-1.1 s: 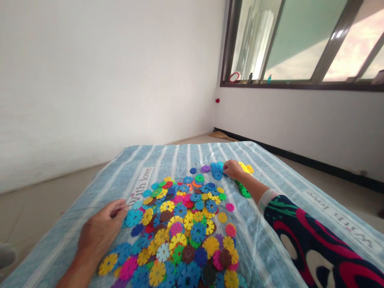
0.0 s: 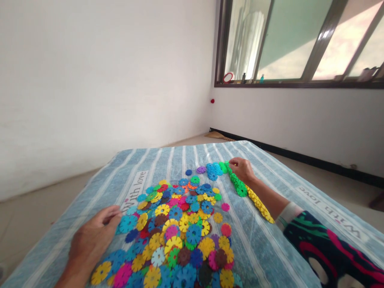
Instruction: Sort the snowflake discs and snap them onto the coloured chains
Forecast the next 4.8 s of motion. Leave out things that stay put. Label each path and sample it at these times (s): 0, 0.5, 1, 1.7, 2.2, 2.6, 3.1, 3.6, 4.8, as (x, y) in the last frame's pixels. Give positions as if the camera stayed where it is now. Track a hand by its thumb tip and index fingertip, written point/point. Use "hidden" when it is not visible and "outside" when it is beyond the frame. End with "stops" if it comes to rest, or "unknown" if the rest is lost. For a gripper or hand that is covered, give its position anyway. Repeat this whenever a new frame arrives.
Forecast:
left hand: (117, 211)/(119, 211) (118, 211)/(120, 208) (122, 215)/(124, 208) (127, 214)/(129, 208) (128, 215)/(130, 208) (127, 214)/(130, 208) (127, 214)/(130, 208) (127, 214)/(130, 208) (133, 212)/(136, 206)
right hand: (231, 166)/(228, 166) (246, 233)/(243, 242) (240, 257)/(238, 266) outside/(193, 286) (216, 261)/(215, 261) (208, 276)/(210, 269) (214, 262)/(212, 259) (215, 257)/(215, 251) (219, 255)/(220, 254)

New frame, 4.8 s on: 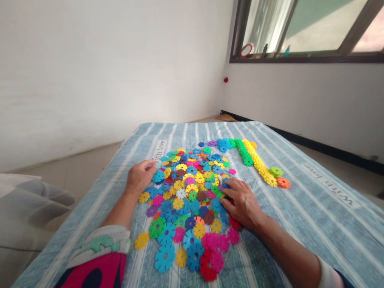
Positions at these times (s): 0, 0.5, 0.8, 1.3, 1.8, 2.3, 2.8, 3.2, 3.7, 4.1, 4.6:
small green snowflake disc: (220, 195) (220, 195) (220, 195) (220, 195) (220, 195) (220, 195) (216, 195) (218, 194) (231, 159) (229, 140) (229, 141)
left hand: (155, 167)/(156, 164) (155, 167)/(156, 163) (155, 167)/(156, 164) (155, 168)/(157, 164) (156, 168)/(157, 164) (156, 168)/(157, 164) (156, 167)/(157, 164) (157, 166)/(158, 163) (169, 170)/(169, 166) (170, 172)/(170, 169) (170, 172)/(170, 169)
right hand: (221, 199)/(222, 199) (222, 197)/(224, 204) (221, 197)/(221, 200) (221, 195)/(221, 201) (221, 190)/(217, 191) (219, 194)/(212, 191) (220, 196)/(217, 196) (219, 195)/(221, 199) (234, 164)/(234, 166) (233, 146)/(233, 145) (234, 148)/(233, 146)

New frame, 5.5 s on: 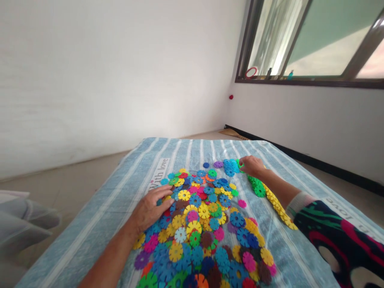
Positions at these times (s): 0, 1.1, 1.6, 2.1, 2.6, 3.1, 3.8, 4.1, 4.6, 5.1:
small green snowflake disc: (241, 164) (245, 173) stops
small green snowflake disc: hidden (223, 270) (223, 270) (223, 270) (223, 270) (223, 270) (223, 270) (209, 277) (211, 273) (210, 271)
right hand: (242, 170)/(240, 168) (227, 254)/(225, 257) (226, 250)/(226, 253) (220, 276)/(216, 266) outside (223, 274)/(218, 266) (218, 273)/(221, 285) (212, 277)/outside (211, 275)/(217, 282) (218, 272)/(223, 278)

